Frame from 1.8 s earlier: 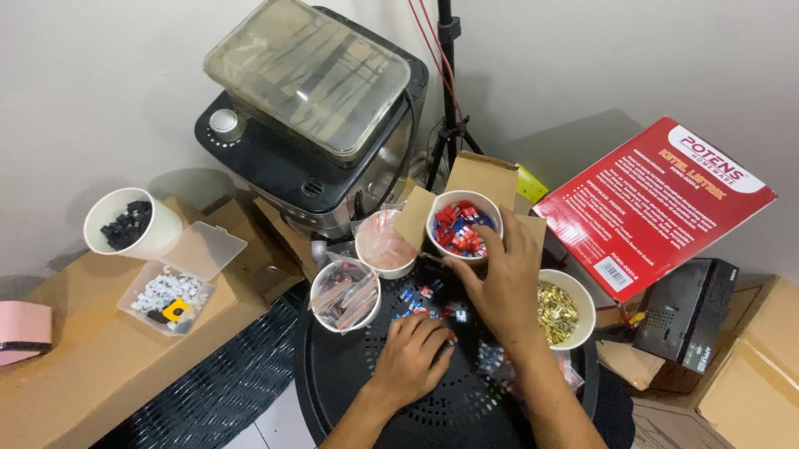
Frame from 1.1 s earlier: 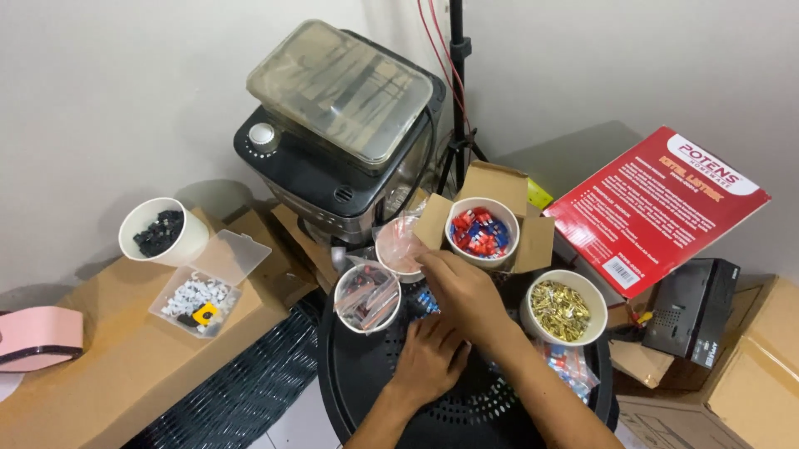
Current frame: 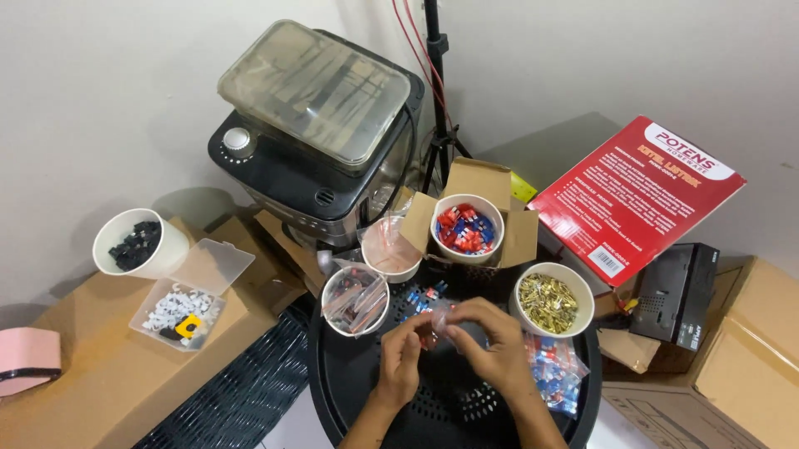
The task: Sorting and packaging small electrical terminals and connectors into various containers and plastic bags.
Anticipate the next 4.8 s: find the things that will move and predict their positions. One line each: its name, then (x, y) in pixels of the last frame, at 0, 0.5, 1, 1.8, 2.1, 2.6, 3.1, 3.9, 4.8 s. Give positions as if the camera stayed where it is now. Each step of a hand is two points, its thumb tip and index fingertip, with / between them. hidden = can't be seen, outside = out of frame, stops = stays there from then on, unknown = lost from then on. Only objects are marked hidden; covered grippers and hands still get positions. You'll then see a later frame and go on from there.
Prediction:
small clear zip bag: (439, 317) (436, 318) (435, 325) (439, 333) (444, 322) (450, 326) (448, 333) (443, 342) (442, 347)
left hand: (414, 334)/(441, 320) (433, 329)/(433, 320) (435, 334)/(436, 323) (456, 346)/(439, 341) (436, 336)/(437, 332) (429, 335)/(438, 324) (457, 360)/(440, 320) (462, 362)/(443, 325) (450, 348)/(446, 325)
right hand: (447, 327)/(445, 320) (443, 330)/(441, 297) (446, 327)/(439, 312) (452, 324)/(443, 316) (464, 320)/(449, 307) (466, 320)/(454, 299) (453, 324)/(436, 301) (445, 336)/(429, 312) (424, 366)/(435, 355)

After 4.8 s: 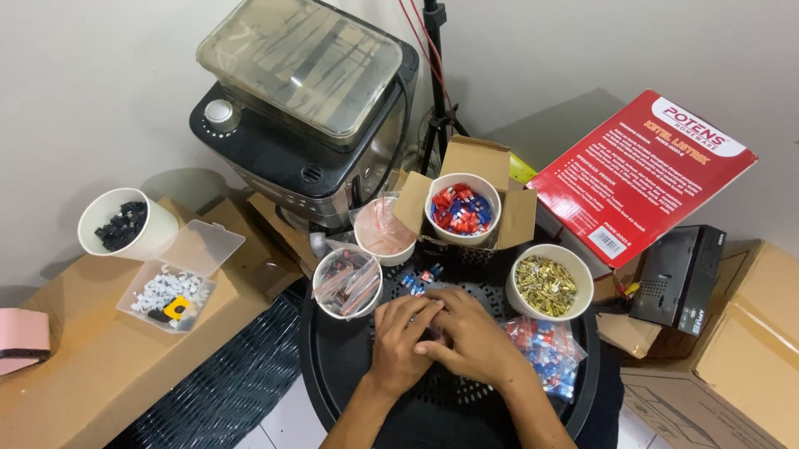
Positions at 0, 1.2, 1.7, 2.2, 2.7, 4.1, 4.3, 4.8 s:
small clear zip bag: (436, 328) (431, 312) (429, 313) (432, 314) (426, 317) (431, 314) stops
right hand: (416, 347)/(429, 336) (452, 321)/(450, 312) (449, 323)/(446, 317) (445, 302)/(444, 298) (435, 312)/(434, 309) (458, 312)/(452, 303) (454, 312)/(452, 305) (455, 297)/(450, 285)

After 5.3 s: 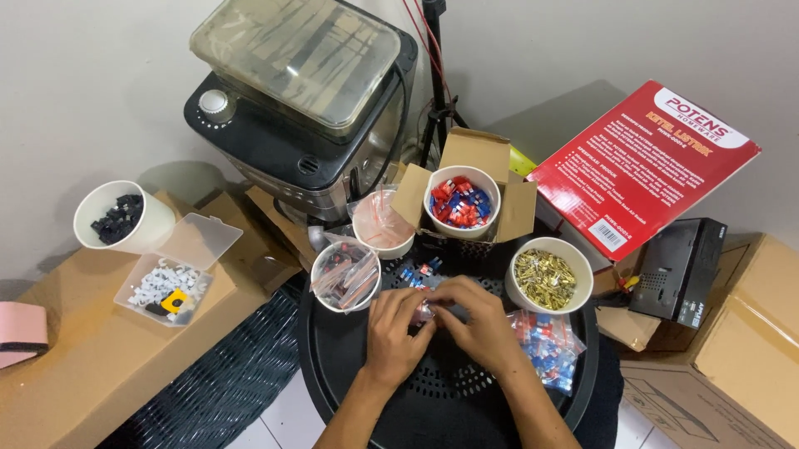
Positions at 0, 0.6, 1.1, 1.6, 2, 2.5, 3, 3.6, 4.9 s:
left hand: (431, 313)/(429, 294) (432, 309)/(430, 292) (434, 311)/(431, 291) (432, 312)/(429, 292) (436, 309)/(416, 282) (433, 310)/(409, 281) (435, 310)/(412, 281) (438, 309)/(418, 285) (437, 311)/(421, 284)
right hand: (432, 308)/(426, 296) (429, 309)/(427, 307) (432, 306)/(428, 304) (425, 312)/(425, 308) (440, 297)/(434, 294) (428, 323)/(419, 295) (435, 314)/(430, 308) (444, 288)/(440, 277) (430, 304)/(430, 298)

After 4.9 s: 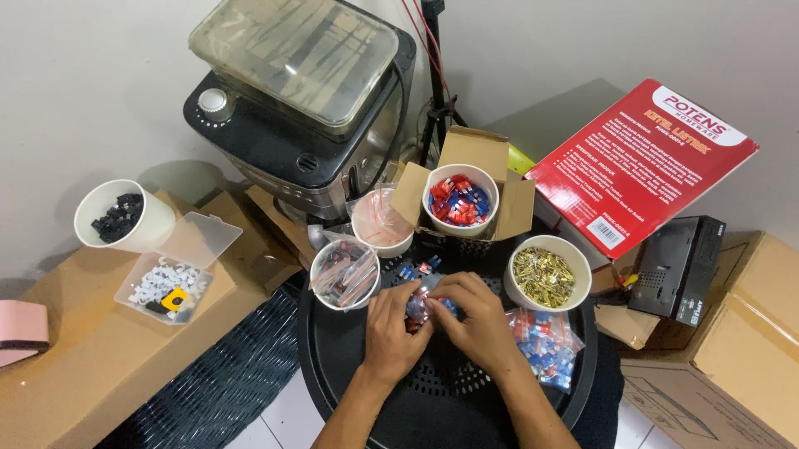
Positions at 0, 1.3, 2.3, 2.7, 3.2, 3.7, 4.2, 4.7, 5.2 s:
small clear zip bag: (418, 307) (420, 308) (424, 291) (424, 300) (422, 298) (422, 298) (424, 306) (428, 310) (429, 316)
left hand: (435, 309)/(419, 282) (409, 306)/(412, 284) (422, 305)/(409, 277) (426, 308)/(427, 301) (424, 304)/(427, 298) (417, 303)/(426, 300) (417, 317)/(427, 283) (418, 322)/(430, 283) (435, 328)/(439, 293)
right hand: (428, 302)/(428, 297) (425, 307)/(417, 297) (435, 302)/(430, 278) (433, 303)/(426, 292) (434, 302)/(430, 293) (436, 301)/(430, 292) (440, 301)/(428, 287) (436, 309)/(425, 308) (434, 314)/(424, 306)

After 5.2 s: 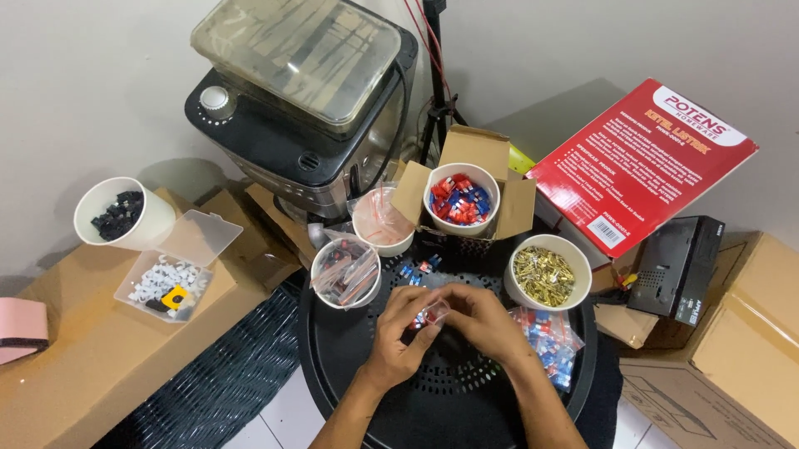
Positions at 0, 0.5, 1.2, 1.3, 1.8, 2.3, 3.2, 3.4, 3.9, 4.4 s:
left hand: (436, 327)/(440, 292) (445, 323)/(435, 295) (443, 313)/(429, 291) (443, 312)/(429, 290) (435, 310)/(425, 288) (440, 310)/(425, 287) (438, 308)/(425, 288) (438, 308)/(426, 289) (438, 307)/(426, 289) (437, 315)/(424, 295)
right hand: (434, 313)/(425, 305) (450, 312)/(441, 298) (447, 287)/(447, 277) (445, 288)/(444, 277) (435, 299)/(433, 293) (442, 297)/(440, 289) (448, 316)/(444, 309) (453, 310)/(443, 306) (451, 297)/(444, 290) (438, 304)/(433, 285)

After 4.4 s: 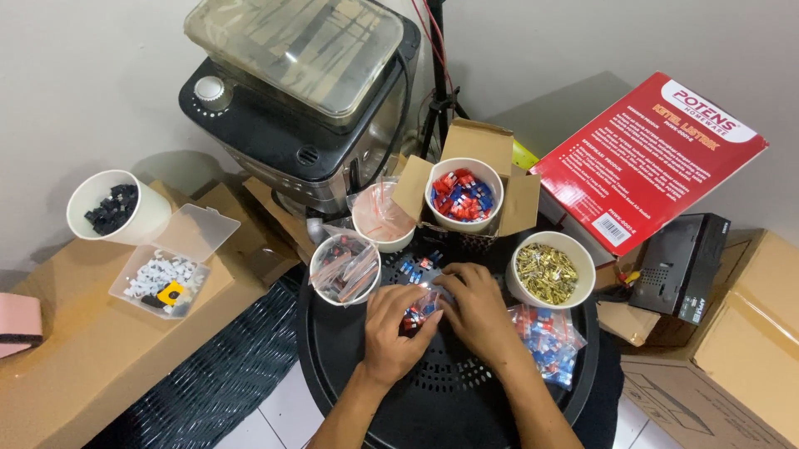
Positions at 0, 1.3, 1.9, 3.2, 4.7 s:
right hand: (439, 300)/(435, 281) (437, 314)/(437, 309) (438, 311)/(436, 308) (433, 297)/(430, 286) (443, 294)/(441, 288)

